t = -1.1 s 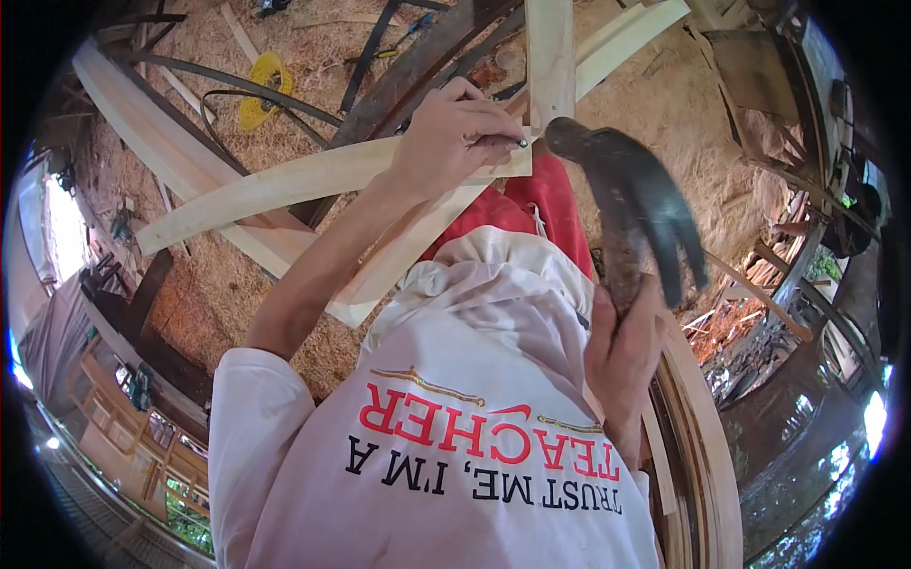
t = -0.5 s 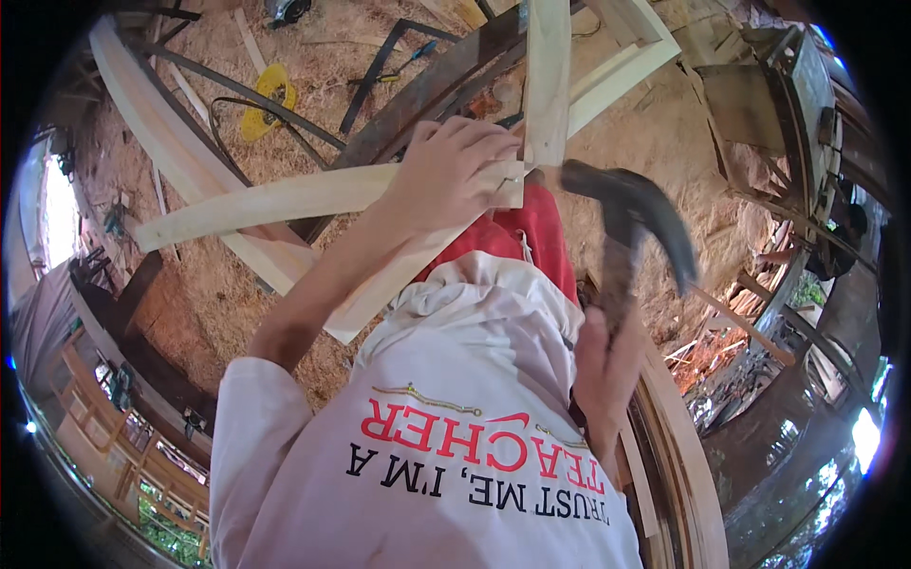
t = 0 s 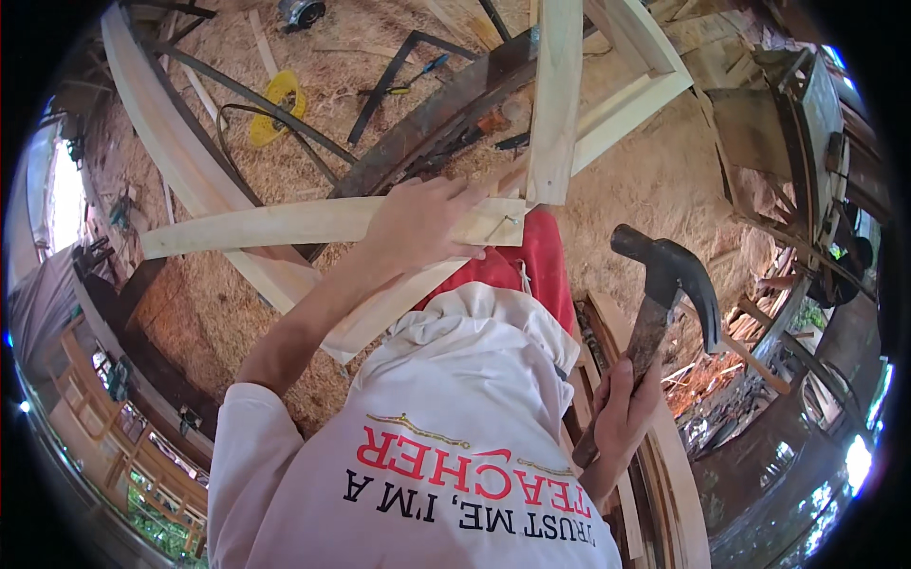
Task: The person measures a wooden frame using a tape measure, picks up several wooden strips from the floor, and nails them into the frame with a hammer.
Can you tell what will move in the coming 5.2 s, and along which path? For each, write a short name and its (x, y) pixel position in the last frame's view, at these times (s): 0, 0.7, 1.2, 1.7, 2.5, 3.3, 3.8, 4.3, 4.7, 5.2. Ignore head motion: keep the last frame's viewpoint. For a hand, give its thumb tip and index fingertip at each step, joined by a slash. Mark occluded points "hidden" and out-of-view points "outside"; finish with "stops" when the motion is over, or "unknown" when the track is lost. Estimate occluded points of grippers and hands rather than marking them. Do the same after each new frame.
claw hammer: (655, 310) (704, 374) (618, 280) (616, 256) (593, 249) (581, 254) (654, 269) (568, 252) (572, 247) (552, 253)
pale wooden strip: (330, 220) (311, 217) (329, 215) (323, 212) (324, 211) (326, 209) (325, 210) (285, 218) (314, 203) (326, 189)
left hand: (479, 257)/(479, 192) (487, 266)/(482, 198) (483, 256)/(474, 191) (482, 258)/(478, 190) (482, 256)/(479, 164) (471, 260)/(498, 199) (470, 256)/(492, 197) (454, 205)/(447, 144) (202, 222)/(206, 213) (210, 198)/(204, 197)
right hand: (623, 359)/(616, 362) (599, 354)/(611, 338) (578, 348)/(593, 340) (596, 340)/(616, 321) (583, 324)/(608, 314) (582, 304)/(593, 295) (608, 322)/(616, 323) (557, 297)/(575, 282) (567, 287)/(572, 294) (544, 283)/(558, 280)

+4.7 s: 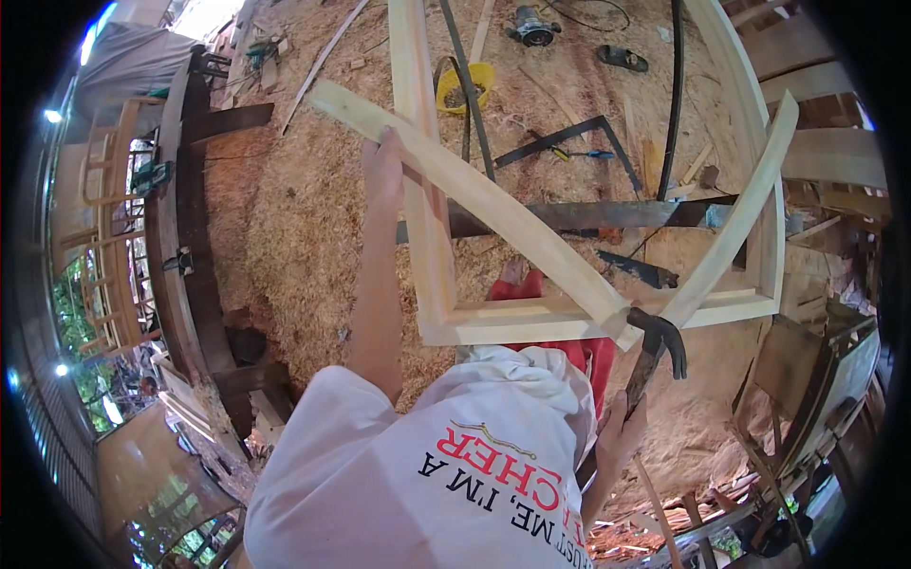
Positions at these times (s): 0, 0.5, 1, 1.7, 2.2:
claw hammer: (641, 370) (635, 365) (661, 380) (684, 390) (688, 370)
left hand: (386, 131)/(390, 126) (403, 118)/(392, 111) (380, 114)/(376, 110) (389, 121)/(383, 114) (384, 132)/(377, 124)
right hand: (622, 395)/(616, 402) (619, 382)/(623, 386) (642, 397)/(634, 405) (668, 402)/(658, 406) (674, 387)/(665, 395)

